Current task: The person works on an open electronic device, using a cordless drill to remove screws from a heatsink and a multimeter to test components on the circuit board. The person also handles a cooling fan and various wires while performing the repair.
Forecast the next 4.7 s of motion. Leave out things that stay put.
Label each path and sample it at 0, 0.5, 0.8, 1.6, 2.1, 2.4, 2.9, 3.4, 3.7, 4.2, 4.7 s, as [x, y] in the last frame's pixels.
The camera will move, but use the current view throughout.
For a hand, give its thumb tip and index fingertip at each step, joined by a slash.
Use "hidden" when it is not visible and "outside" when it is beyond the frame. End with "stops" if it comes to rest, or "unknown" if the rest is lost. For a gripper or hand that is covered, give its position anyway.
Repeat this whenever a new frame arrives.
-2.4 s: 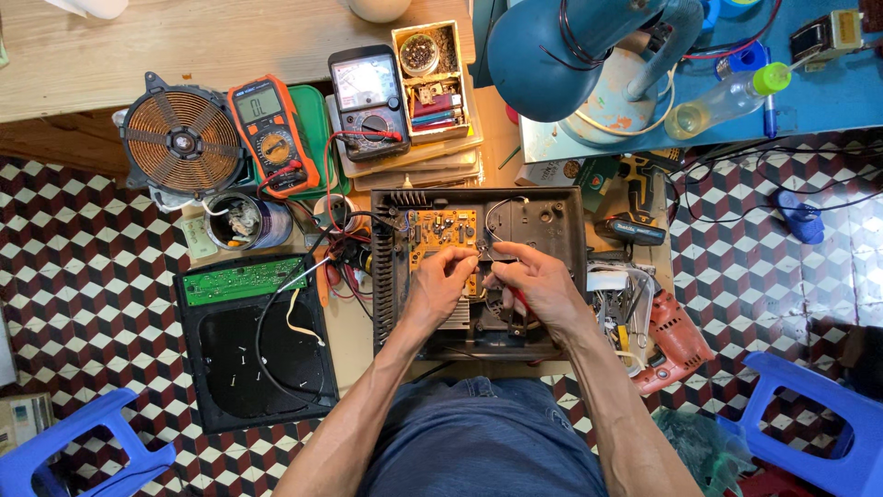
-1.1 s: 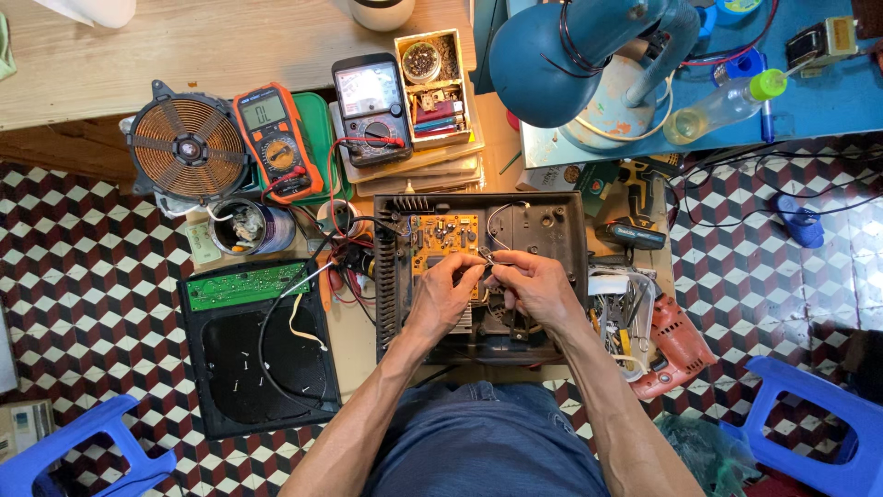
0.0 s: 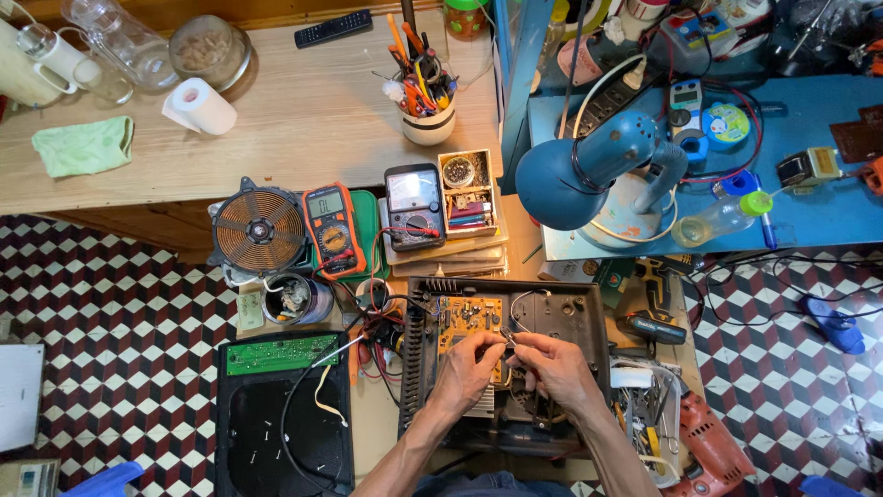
red multimeter probe: [521, 358] [546, 378] [547, 398] [535, 393] [536, 391] [540, 381] [527, 388] [526, 385] [525, 385] [524, 377] [549, 382]
black multimeter probe: [481, 352] [482, 370] [485, 365] [496, 381] [497, 384] [491, 381] [490, 379] [489, 375] [488, 376] [486, 372] [491, 379]
small black electronic component: [506, 337] [521, 359] [521, 356] [520, 351] [519, 354] [513, 352] [506, 347] [505, 343] [503, 346] [502, 340] [517, 349]
left hand: [499, 346]/[501, 344] [505, 367]/[513, 368] [506, 364]/[512, 359] [506, 355]/[516, 351] [507, 356]/[516, 353] [499, 352]/[506, 348] [495, 348]/[502, 345] [495, 349]/[501, 346] [493, 346]/[501, 346] [491, 344]/[500, 343] [502, 352]/[515, 357]
right hand: [522, 349]/[516, 339] [524, 339]/[514, 351] [524, 339]/[525, 349] [530, 336]/[527, 345] [529, 336]/[524, 344] [551, 340]/[525, 340] [514, 358]/[503, 351] [514, 355]/[505, 352] [512, 354]/[503, 351] [513, 349]/[504, 347] [530, 339]/[526, 350]

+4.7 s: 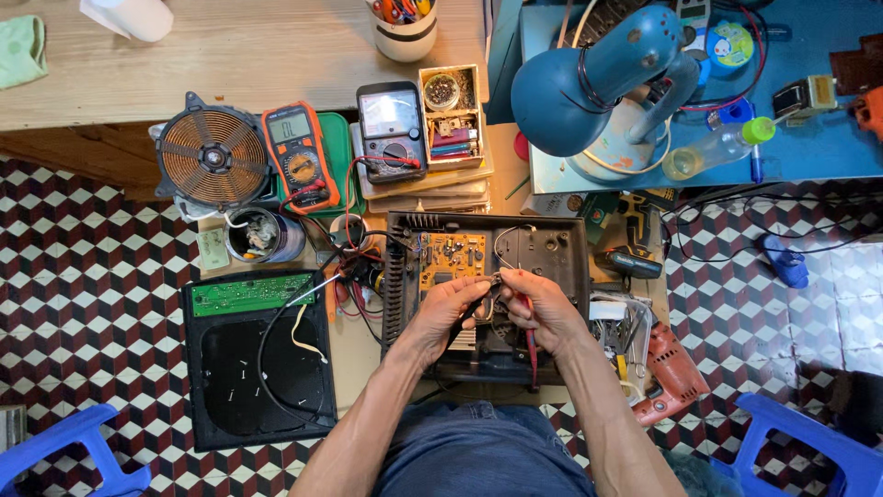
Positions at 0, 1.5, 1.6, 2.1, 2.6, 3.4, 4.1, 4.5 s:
red multimeter probe: [528, 313] [529, 311] [526, 308] [514, 292] [513, 292] [521, 280] [512, 286] [514, 288]
black multimeter probe: [469, 311] [460, 290] [461, 290] [462, 292] [464, 293] [471, 294] stops
left hand: [481, 284]/[494, 289] [480, 282]/[485, 277] [480, 282]/[483, 278] [480, 285]/[482, 282] [482, 287]/[485, 285] [480, 272]/[489, 267] stops
right hand: [511, 271]/[505, 282] [521, 280]/[507, 270] [513, 290]/[508, 269] [501, 292]/[496, 277] [503, 292]/[498, 284] [497, 284]/[506, 255] [498, 282]/[498, 260] [499, 286]/[497, 262]

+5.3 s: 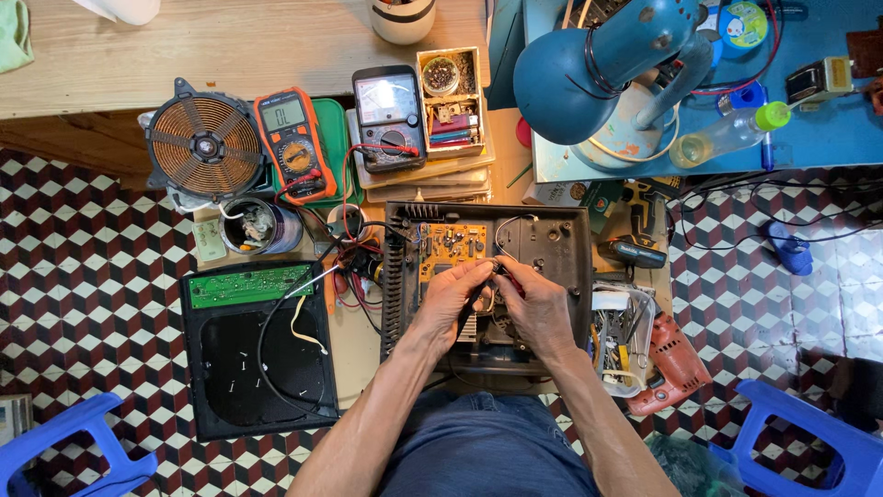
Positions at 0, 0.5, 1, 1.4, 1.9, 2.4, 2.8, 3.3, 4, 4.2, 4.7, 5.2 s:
black multimeter probe: [473, 295] [474, 295] [474, 296] [471, 298] [471, 298] [462, 282] [459, 282] [459, 283] [460, 282] [460, 282] [471, 297] [475, 297]

